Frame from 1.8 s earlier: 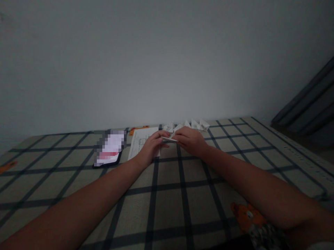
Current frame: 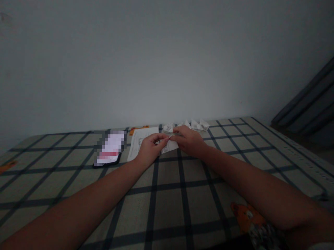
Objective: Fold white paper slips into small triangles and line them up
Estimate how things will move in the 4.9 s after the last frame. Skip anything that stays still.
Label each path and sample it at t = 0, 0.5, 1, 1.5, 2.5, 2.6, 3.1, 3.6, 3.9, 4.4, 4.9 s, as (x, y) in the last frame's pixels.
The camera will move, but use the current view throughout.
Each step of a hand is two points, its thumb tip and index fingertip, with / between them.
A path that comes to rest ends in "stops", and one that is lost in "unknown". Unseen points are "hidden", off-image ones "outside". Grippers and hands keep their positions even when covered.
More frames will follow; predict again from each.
white folded paper slip: (170, 144) (172, 144) (172, 144) (171, 140) (170, 135) (170, 135) (170, 138) (170, 136) (168, 136) (168, 134) (169, 137)
left hand: (168, 140)/(168, 138) (167, 137)/(168, 132) (169, 141)/(167, 130) (168, 138)/(169, 135) (169, 139)/(170, 136) (170, 139)/(171, 138) (170, 142)/(171, 142) (169, 139)/(172, 140) (166, 141)/(170, 138) (168, 138)/(169, 137) (171, 141)/(171, 139)
right hand: (177, 142)/(171, 139) (179, 138)/(173, 135) (175, 141)/(174, 140) (176, 135)/(174, 135) (178, 133)/(174, 129) (177, 134)/(174, 127) (177, 136)/(175, 133) (178, 138)/(175, 138) (177, 142)/(174, 141) (178, 139)/(175, 135) (177, 135)/(177, 143)

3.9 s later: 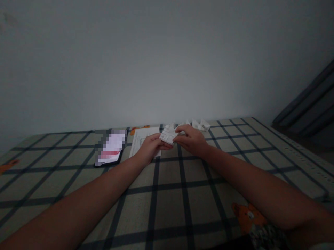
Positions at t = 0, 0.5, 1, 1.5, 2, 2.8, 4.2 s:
right hand: (178, 142)/(175, 141) (179, 139)/(176, 135) (178, 135)/(178, 142) (178, 134)/(178, 143) (178, 135)/(177, 143) stops

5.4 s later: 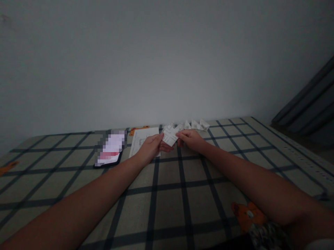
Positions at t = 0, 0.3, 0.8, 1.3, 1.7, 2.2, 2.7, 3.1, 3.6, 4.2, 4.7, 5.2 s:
left hand: (165, 134)/(171, 139) (169, 138)/(171, 141) (172, 143)/(171, 146) (170, 140)/(170, 145) (166, 135)/(170, 145) (170, 140)/(169, 141) (170, 141)/(170, 138) (163, 133)/(164, 128) (167, 138)/(166, 131) (170, 141)/(172, 137) (172, 143)/(173, 141) (170, 140)/(169, 136)
right hand: (177, 135)/(179, 145) (176, 136)/(179, 145) (174, 141)/(177, 147) (174, 142)/(177, 147) (174, 140)/(178, 147) (175, 138)/(179, 145) (176, 137)/(172, 136) (178, 137)/(173, 134) (175, 145)/(168, 139) (175, 141)/(174, 141) (174, 141)/(175, 142) (176, 138)/(174, 134)

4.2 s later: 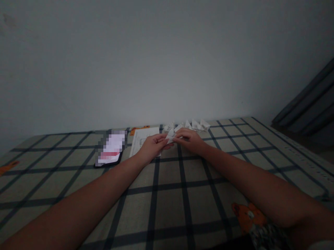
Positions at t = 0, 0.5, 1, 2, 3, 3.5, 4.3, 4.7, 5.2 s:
white folded paper slip: (171, 136) (171, 139) (169, 138) (170, 141) (174, 138) (171, 135) (169, 132) (171, 135) (175, 142)
left hand: (170, 141)/(173, 137) (173, 143)/(173, 141) (170, 139)/(169, 136) (168, 137)/(169, 139) (170, 140)/(170, 141) (169, 138)/(168, 140) (165, 135)/(167, 138) (169, 137)/(170, 140) (172, 141)/(172, 145)
right hand: (175, 141)/(174, 141) (175, 141)/(176, 142) (177, 138)/(175, 134) (177, 136)/(177, 140) (176, 137)/(179, 143) (175, 139)/(177, 146) (175, 141)/(179, 146) (176, 139)/(179, 145) (177, 139)/(181, 146)

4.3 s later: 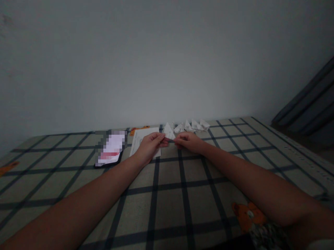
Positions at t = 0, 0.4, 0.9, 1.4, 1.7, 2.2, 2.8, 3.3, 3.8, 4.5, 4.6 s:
white folded paper slip: (169, 132) (171, 135) (175, 142) (176, 144) (177, 145) (172, 136) (172, 138) (171, 138) stops
left hand: (165, 136)/(166, 138) (168, 137)/(170, 140) (172, 142)/(172, 145) (172, 143)/(174, 146) (172, 144)/(175, 148) (168, 137)/(171, 140) (172, 145)/(172, 135) (173, 145)/(173, 136) (167, 140)/(170, 131) (172, 143)/(171, 135) (172, 143)/(172, 139)
right hand: (175, 141)/(178, 146) (176, 139)/(178, 145) (176, 139)/(181, 146) (177, 136)/(182, 145) (178, 135)/(181, 143) (176, 137)/(175, 141) (174, 143)/(174, 141) (174, 143)/(174, 138) (178, 143)/(172, 139) (175, 141)/(172, 132) (175, 141)/(171, 132)

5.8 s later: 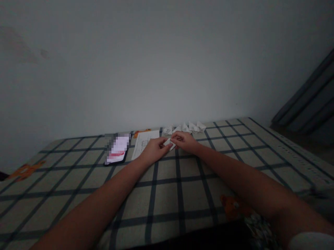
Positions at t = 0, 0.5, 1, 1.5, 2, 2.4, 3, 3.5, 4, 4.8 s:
white folded paper slip: (170, 144) (172, 143) (168, 135) (166, 133) (168, 134) (168, 138) stops
left hand: (173, 145)/(173, 143) (170, 141)/(172, 140) (161, 134)/(163, 133) (157, 131)/(156, 132) (165, 136)/(162, 133) (167, 140)/(166, 136) (169, 142)/(169, 136) (170, 142)/(171, 138) (168, 141)/(169, 139) (168, 141)/(165, 143)
right hand: (172, 141)/(171, 141) (173, 139)/(172, 139) (175, 133)/(176, 134) (176, 131)/(178, 132) (177, 132)/(179, 133) (174, 136)/(173, 138) (173, 139)/(173, 138) (173, 141)/(172, 141) (172, 141)/(170, 136) (172, 143)/(171, 143)

